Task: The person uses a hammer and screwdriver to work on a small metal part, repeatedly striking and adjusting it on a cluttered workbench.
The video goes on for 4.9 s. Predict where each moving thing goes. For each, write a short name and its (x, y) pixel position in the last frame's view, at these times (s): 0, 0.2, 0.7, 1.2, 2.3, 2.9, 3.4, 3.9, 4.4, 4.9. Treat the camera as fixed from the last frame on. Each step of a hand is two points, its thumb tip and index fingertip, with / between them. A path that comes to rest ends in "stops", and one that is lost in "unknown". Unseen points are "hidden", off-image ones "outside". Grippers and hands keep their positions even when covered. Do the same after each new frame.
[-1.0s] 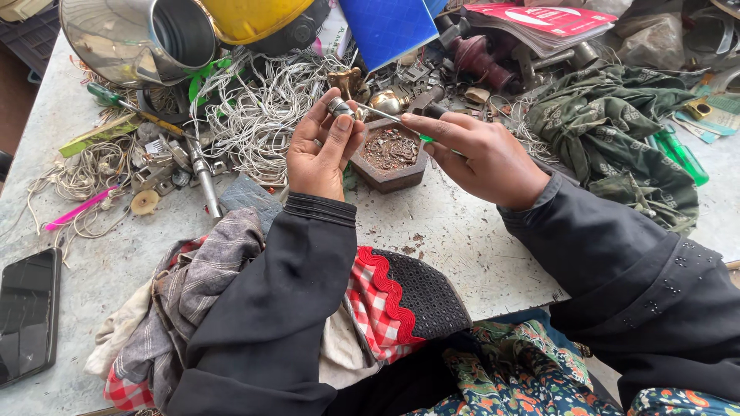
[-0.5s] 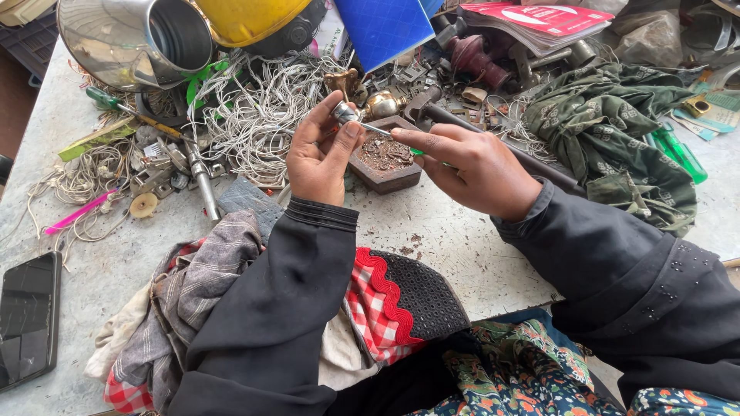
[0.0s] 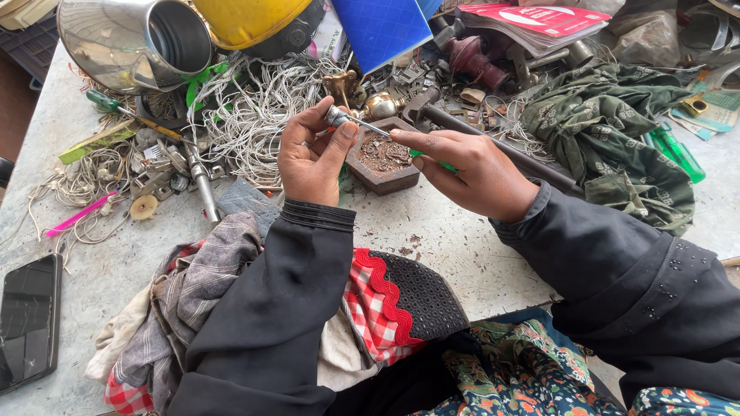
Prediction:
small cylindrical metal part: (336, 117) (341, 118) (343, 122) (352, 128) (352, 127) (352, 118) (351, 118) (349, 120) (361, 125) (368, 133)
left hand: (351, 127)/(332, 101) (355, 129)/(336, 104) (358, 130)/(339, 105) (362, 140)/(353, 102) (365, 141)/(360, 104) (359, 128)/(354, 93) (359, 126)/(355, 101) (354, 126)/(355, 99) (376, 132)/(369, 102) (380, 143)/(368, 109)
right hand: (420, 164)/(394, 132) (419, 163)/(394, 131) (413, 171)/(389, 133) (419, 163)/(396, 135) (420, 156)/(393, 143) (432, 144)/(402, 137) (425, 150)/(399, 150) (413, 159)/(395, 133) (419, 167)/(401, 132) (424, 158)/(404, 145)

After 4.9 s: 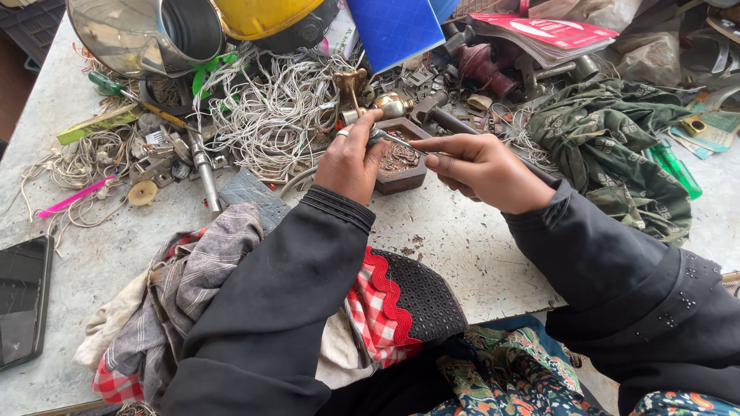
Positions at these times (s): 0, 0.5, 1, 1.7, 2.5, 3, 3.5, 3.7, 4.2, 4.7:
small cylindrical metal part: (375, 134) (366, 127) (358, 119) (411, 167) (413, 171) (394, 169) (390, 179) (389, 171) (386, 152) (409, 150)
green-handled screwdriver: (430, 155) (430, 161) (453, 140) (437, 147) stops
left hand: (386, 144)/(376, 110) (378, 136)/(384, 103) (371, 121)/(369, 98) (411, 166)/(425, 137) (423, 183)/(429, 138) (398, 182)/(411, 139) (398, 186)/(401, 127) (398, 184)/(401, 126) (392, 154)/(399, 129) (409, 164)/(411, 127)
right hand: (430, 162)/(410, 147) (441, 153)/(415, 147) (449, 148)/(434, 125) (419, 185)/(410, 158) (420, 168)/(413, 154) (405, 169)/(401, 157) (392, 170)/(392, 153) (388, 174)/(394, 160) (420, 161)/(414, 147) (422, 165)/(417, 135)

